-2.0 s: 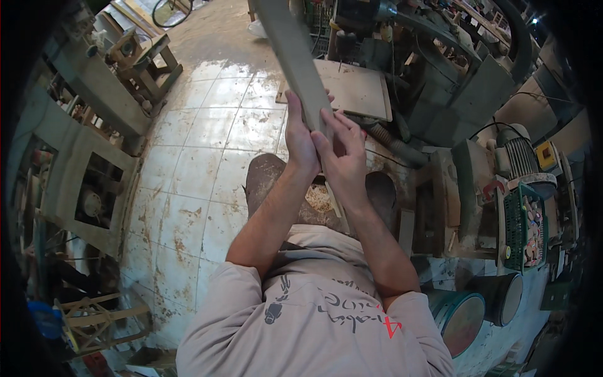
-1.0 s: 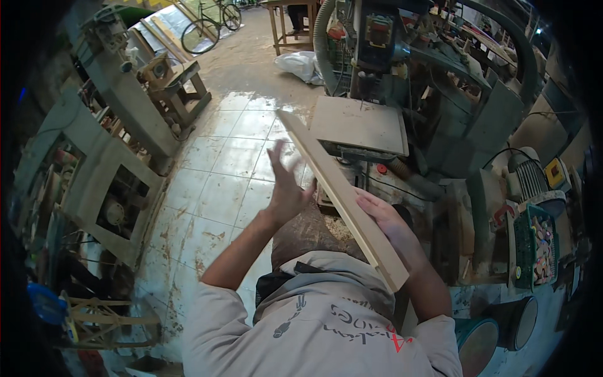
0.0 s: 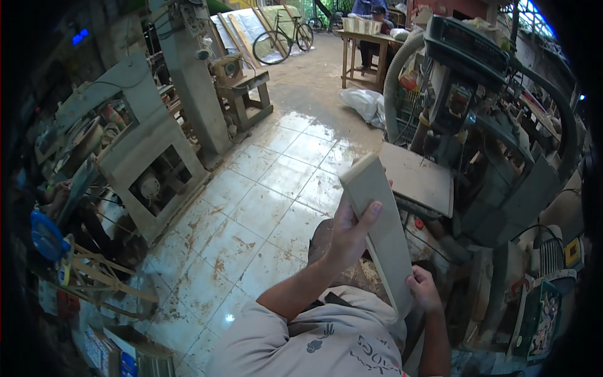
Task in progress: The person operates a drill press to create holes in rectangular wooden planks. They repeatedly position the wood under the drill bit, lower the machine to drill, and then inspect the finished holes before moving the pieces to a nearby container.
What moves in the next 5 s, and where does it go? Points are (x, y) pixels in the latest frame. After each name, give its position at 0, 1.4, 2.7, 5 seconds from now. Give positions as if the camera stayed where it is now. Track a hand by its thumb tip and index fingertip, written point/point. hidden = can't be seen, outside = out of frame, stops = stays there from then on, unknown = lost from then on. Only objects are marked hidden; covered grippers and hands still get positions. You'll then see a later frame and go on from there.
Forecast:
long wooden plank with edge-strip drilling template: (384, 236) (372, 229) (364, 238) (365, 176)
left hand: (377, 204)/(363, 167) (327, 151)/(306, 131) (350, 204)/(355, 200) (345, 177)/(370, 177)
right hand: (408, 278)/(402, 276) (429, 295)/(419, 285) (399, 279)/(390, 256) unknown

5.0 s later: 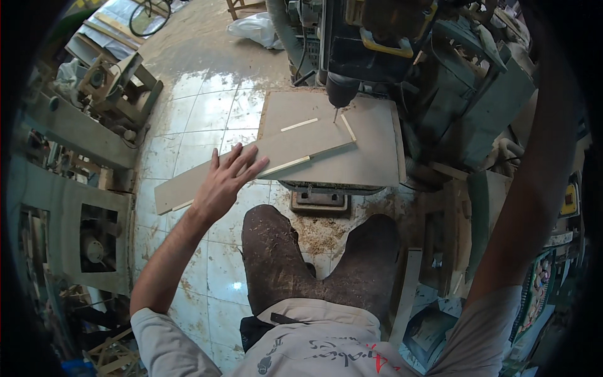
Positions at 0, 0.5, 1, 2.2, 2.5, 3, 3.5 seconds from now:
long wooden plank with edge-strip drilling template: (256, 160) (257, 159) (256, 160) (262, 154) (260, 177) (289, 188) (346, 158)
left hand: (231, 176)/(264, 159) (232, 174)/(265, 159) (229, 177)/(266, 159) (228, 176)/(264, 158) (245, 197)/(275, 169) (295, 192)/(295, 165) (314, 157)/(316, 128)

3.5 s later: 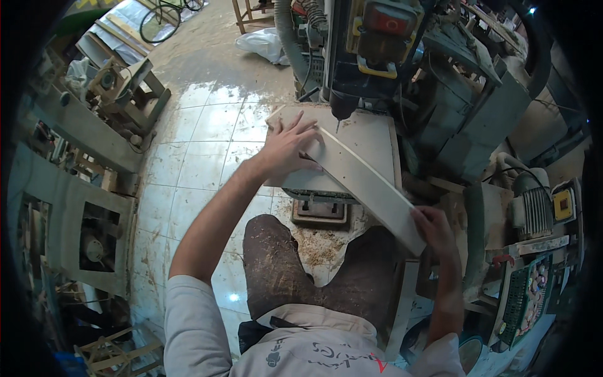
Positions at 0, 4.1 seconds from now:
long wooden plank with edge-strip drilling template: (347, 171) (340, 133)
left hand: (317, 168)/(319, 142) (314, 143)/(312, 120)

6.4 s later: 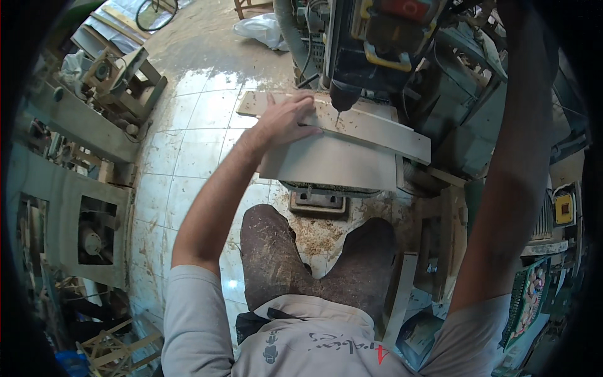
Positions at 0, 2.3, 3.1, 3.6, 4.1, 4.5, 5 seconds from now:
long wooden plank with edge-strip drilling template: (339, 121) (269, 177) (267, 176) (269, 177) (259, 181) (269, 201) (277, 230)
left hand: (318, 132)/(312, 109) (310, 169)/(310, 145) (309, 170)/(310, 145) (310, 170)/(310, 145) (311, 167)/(310, 144) (314, 194)/(313, 169) (287, 217)/(282, 168)

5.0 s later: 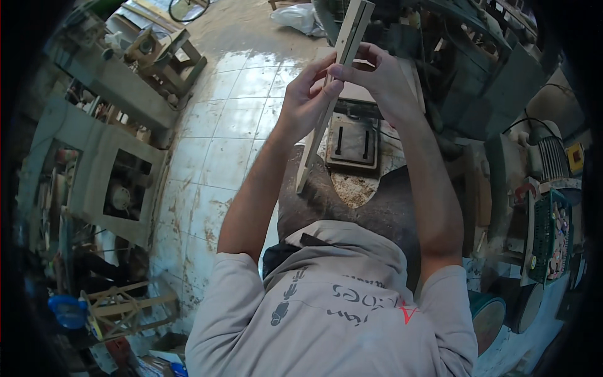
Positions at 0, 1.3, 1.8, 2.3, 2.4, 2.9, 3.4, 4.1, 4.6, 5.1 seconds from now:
long wooden plank with edge-strip drilling template: (329, 99) (269, 114) (276, 122) (350, 149) (384, 164) (431, 230) (432, 251) (431, 250) (436, 251) (428, 248)
left hand: (338, 82)/(334, 56) (219, 73)/(218, 66) (212, 75)/(226, 63) (280, 84)/(295, 68) (321, 99)/(330, 85) (424, 221)/(425, 200) (412, 258)/(426, 251) (407, 249)/(418, 240) stops
right hand: (334, 68)/(340, 47) (410, 294)/(408, 288) (415, 277)/(431, 268) (424, 252)/(448, 231) (417, 263)/(449, 240) (450, 219)/(430, 206) (436, 256)/(437, 252) (415, 269)/(430, 257) (426, 270)/(433, 261) (420, 267)/(437, 258)

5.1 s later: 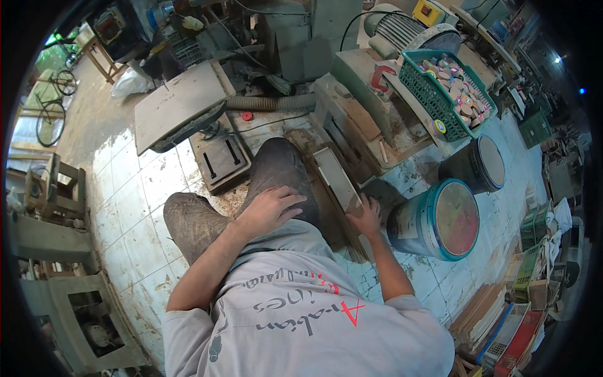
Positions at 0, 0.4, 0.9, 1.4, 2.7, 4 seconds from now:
left hand: (299, 213)/(303, 200) (301, 214)/(305, 201) (301, 214)/(305, 201) (300, 214)/(305, 201) (121, 21)/(100, 28) (189, 194)/(187, 193)
right hand: (353, 215)/(362, 196) (349, 216)/(359, 197) (350, 216)/(359, 197) (350, 217)/(359, 197) (301, 179)/(304, 164) (294, 169)/(292, 154)

